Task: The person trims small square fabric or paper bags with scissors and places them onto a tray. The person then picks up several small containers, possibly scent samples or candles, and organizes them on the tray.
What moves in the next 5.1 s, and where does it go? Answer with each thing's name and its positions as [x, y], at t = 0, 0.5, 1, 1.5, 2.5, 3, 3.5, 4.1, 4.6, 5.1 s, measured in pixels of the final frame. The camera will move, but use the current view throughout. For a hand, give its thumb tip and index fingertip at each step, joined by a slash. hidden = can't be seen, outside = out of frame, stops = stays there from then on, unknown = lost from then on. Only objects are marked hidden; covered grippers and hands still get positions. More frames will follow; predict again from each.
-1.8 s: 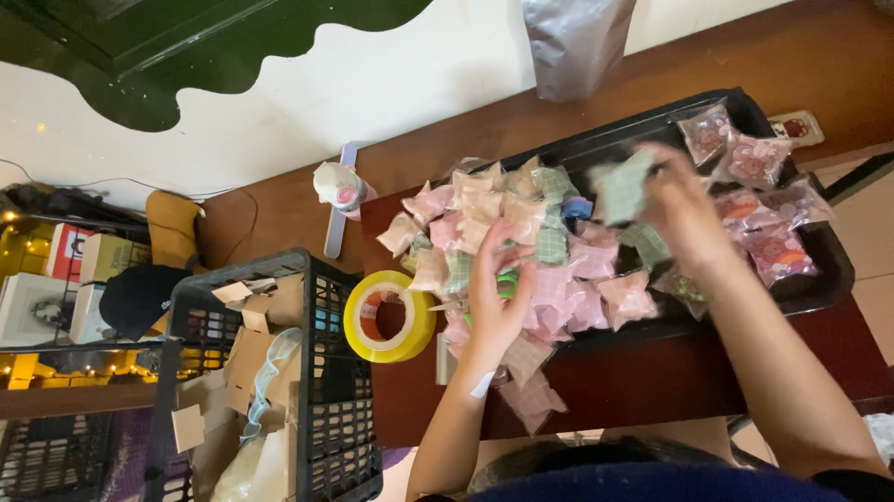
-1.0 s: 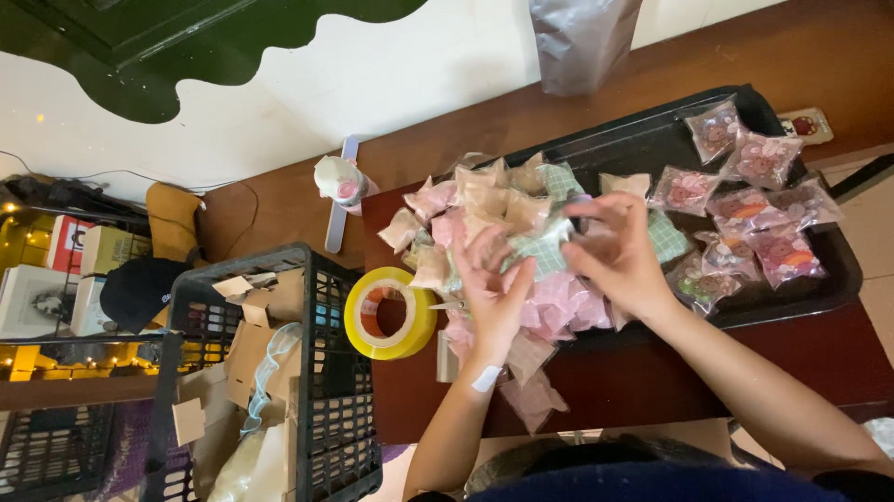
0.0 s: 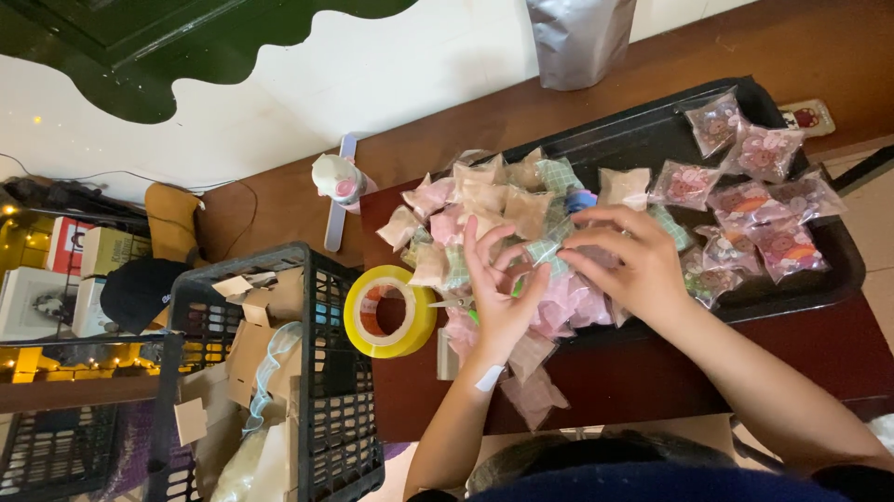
green checked pouch: [549, 244] [591, 223] [623, 138] stops
beige pouch with pink trinkets: [686, 184] [686, 184] [686, 184] [669, 159] [550, 264] [543, 267] [536, 263] [546, 260] [657, 159] [673, 185]
left hand: [546, 270]/[472, 218] [536, 270]/[461, 218] [522, 258]/[471, 215] [524, 258]/[481, 216] [521, 281]/[523, 265] [533, 280]/[535, 265] [530, 280]/[530, 256] [535, 277]/[508, 227] [523, 263]/[509, 232] [526, 262]/[510, 229]
right hand: [567, 260]/[572, 242] [615, 212]/[608, 193] [689, 162]/[710, 128] [664, 174]/[675, 147] [570, 279]/[571, 272] [563, 280]/[565, 273] [555, 282]/[535, 279] [566, 275]/[544, 280] [653, 172]/[680, 166] [656, 200]/[682, 166]

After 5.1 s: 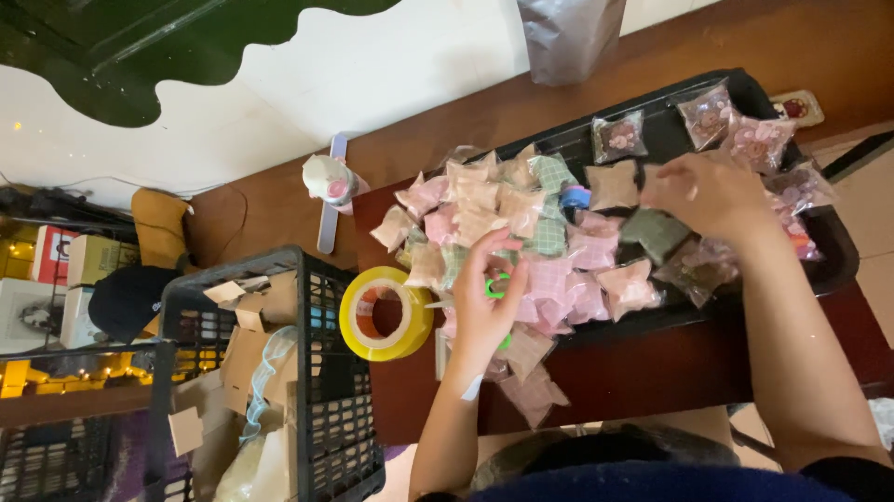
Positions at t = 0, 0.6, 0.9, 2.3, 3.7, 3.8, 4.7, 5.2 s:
green checked pouch: [619, 135] [620, 145] [593, 159] stops
beige pouch with mixed trinkets: [696, 272] [696, 272] [696, 272] [696, 272] [544, 232] [546, 232] [527, 263] [525, 265]
left hand: [523, 267]/[507, 233] [532, 273]/[515, 238] [536, 286]/[533, 268] [499, 253]/[470, 231] [491, 267]/[471, 243] [494, 268]/[469, 244] [523, 290]/[487, 274] [527, 290]/[495, 274]
right hand: [649, 202]/[674, 169] [632, 150]/[641, 141] [599, 197]/[604, 178] [675, 235]/[690, 193] [562, 231]/[541, 219] [565, 232]/[541, 222] [553, 270]/[521, 240] [542, 288]/[519, 245]

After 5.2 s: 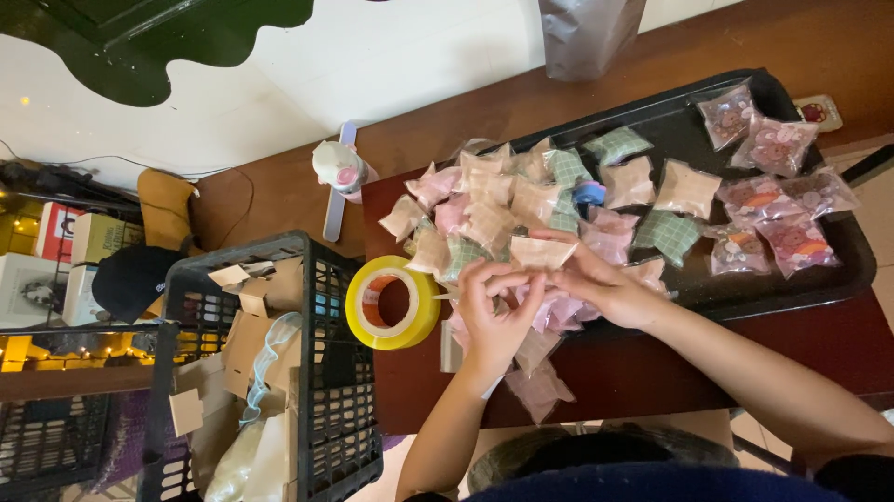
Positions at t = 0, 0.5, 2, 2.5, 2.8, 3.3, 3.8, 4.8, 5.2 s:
beige pouch with mixed trinkets: [542, 251] [545, 255] [545, 251] [487, 259] [461, 248] [456, 251] [459, 253] [463, 258] [476, 250]
green-handled scissors: [501, 302] [501, 302] [501, 302] [501, 302] [493, 307] [487, 284] [526, 238] [510, 237] [521, 222]
left hand: [540, 278]/[509, 261] [524, 270]/[504, 255] [508, 272]/[511, 272] [516, 275]/[482, 231] [485, 255]/[455, 221] [485, 254]/[443, 228] [485, 255]/[442, 236] [491, 258]/[446, 237] [497, 261]/[450, 241]
right hand: [556, 276]/[533, 233] [554, 272]/[538, 237] [559, 264]/[550, 235] [530, 300]/[532, 281] [510, 316]/[505, 285] [525, 284]/[500, 259] [563, 266]/[533, 223] [544, 246]/[516, 221] [551, 244]/[531, 205]

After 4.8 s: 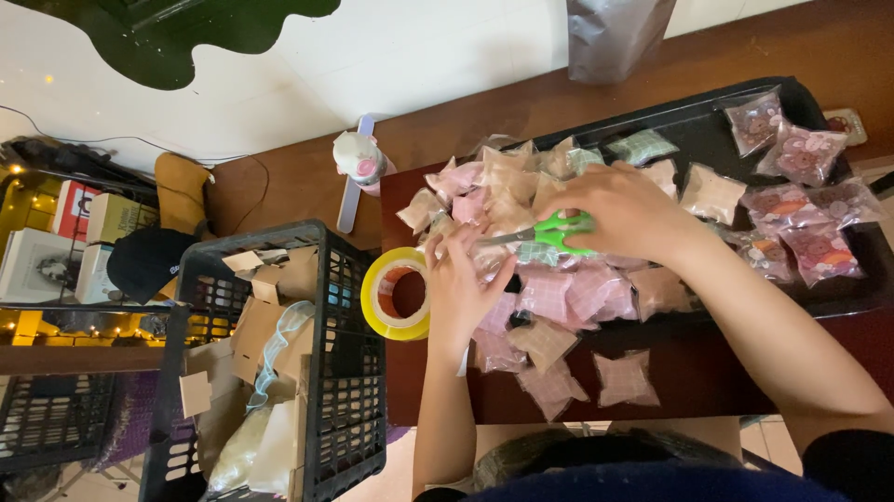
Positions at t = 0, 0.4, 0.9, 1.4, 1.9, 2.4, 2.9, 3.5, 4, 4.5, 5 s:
beige pouch with mixed trinkets: [487, 254] [500, 246] [510, 247] [543, 237] [608, 190] [665, 194] stops
beige pouch with purple trinkets: [754, 121] [754, 121] [754, 121] [754, 121] [754, 121] [752, 124] [710, 126] [650, 161] [648, 140] [534, 232] [508, 248]
green-handled scissors: [542, 233] [555, 218] [583, 221] [636, 219] stops
left hand: [513, 255]/[469, 232] [519, 259]/[471, 236] [536, 270]/[474, 233] [539, 271]/[483, 244] [524, 257]/[483, 248] [528, 260]/[506, 237] [531, 262]/[511, 242] [532, 259]/[515, 240] [533, 263]/[515, 235] [515, 265]/[458, 246] [488, 258]/[434, 236]
right hand: [568, 246]/[541, 219] [576, 244]/[557, 203] [576, 253]/[555, 209] [536, 254]/[524, 228] [598, 192]/[612, 168] [737, 146]/[755, 137] [706, 148]/[749, 90] [642, 183]/[643, 154] [636, 151]/[635, 136] [538, 237]/[514, 235] [529, 241]/[513, 221]

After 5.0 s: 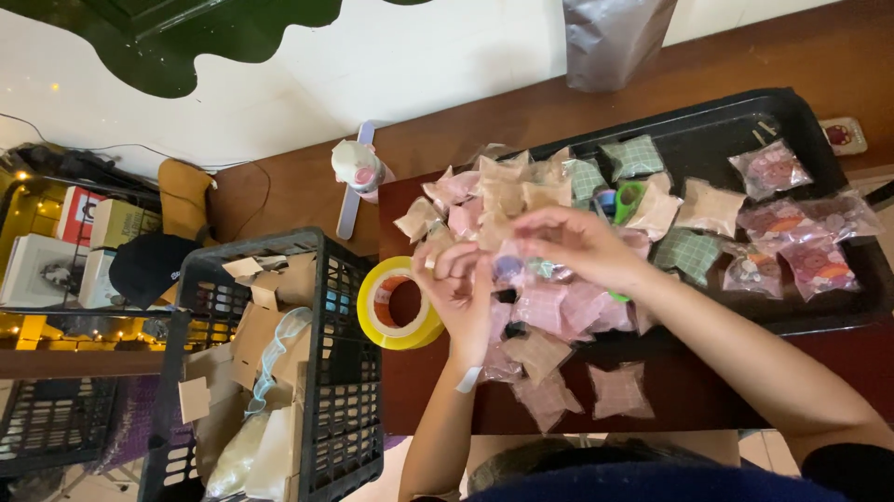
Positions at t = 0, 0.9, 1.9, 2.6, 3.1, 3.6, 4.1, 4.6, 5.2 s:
beige pouch with purple trinkets: [503, 255] [495, 248] [494, 270] [511, 261] [495, 266] [522, 243] [554, 245] [538, 259] [535, 257]
left hand: [485, 263]/[431, 242] [476, 265]/[426, 252] [476, 270]/[435, 265] [489, 264]/[467, 259] [477, 267]/[453, 274] [464, 261]/[440, 244] [516, 282]/[516, 278] [515, 276]/[514, 279] [529, 273]/[509, 266]
right hand: [526, 247]/[509, 227] [523, 248]/[522, 249] [510, 269]/[506, 253] [529, 244]/[519, 242] [517, 263]/[512, 252] [541, 233]/[536, 243] [539, 257]/[547, 272] [525, 269]/[524, 284] [520, 273]/[510, 278]

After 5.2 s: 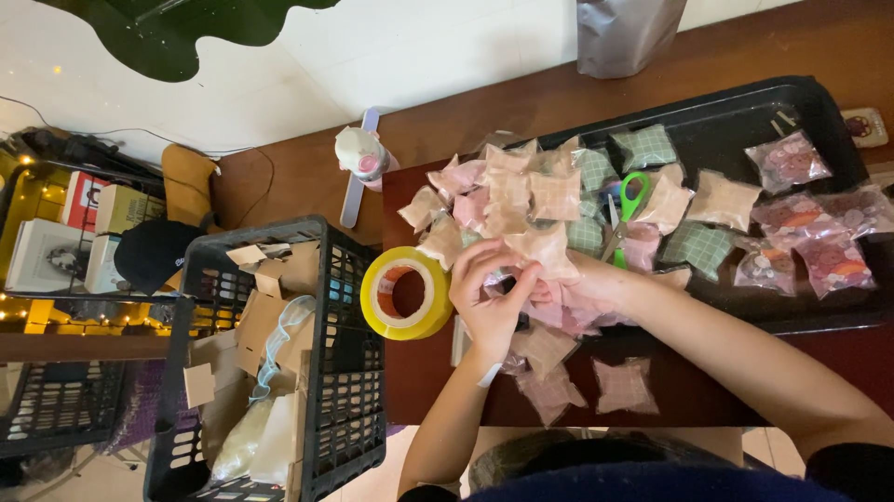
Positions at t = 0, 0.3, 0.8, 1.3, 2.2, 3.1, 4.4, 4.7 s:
beige pouch with purple trinkets: [542, 252] [539, 252] [540, 265] [498, 236] [518, 244] [545, 221] [699, 148] hidden
left hand: [535, 268]/[516, 261] [536, 268]/[505, 247] [517, 272]/[518, 276] [472, 257]/[485, 265] [490, 256]/[509, 243] [496, 251]/[488, 232] [538, 256]/[494, 211] [529, 251]/[500, 210]
right hand: [526, 268]/[516, 273] [529, 268]/[514, 263] [524, 270]/[505, 282] [542, 243]/[523, 255] [538, 256]/[528, 236] [566, 258]/[559, 222] [716, 130]/[727, 118] [670, 150]/[666, 133]

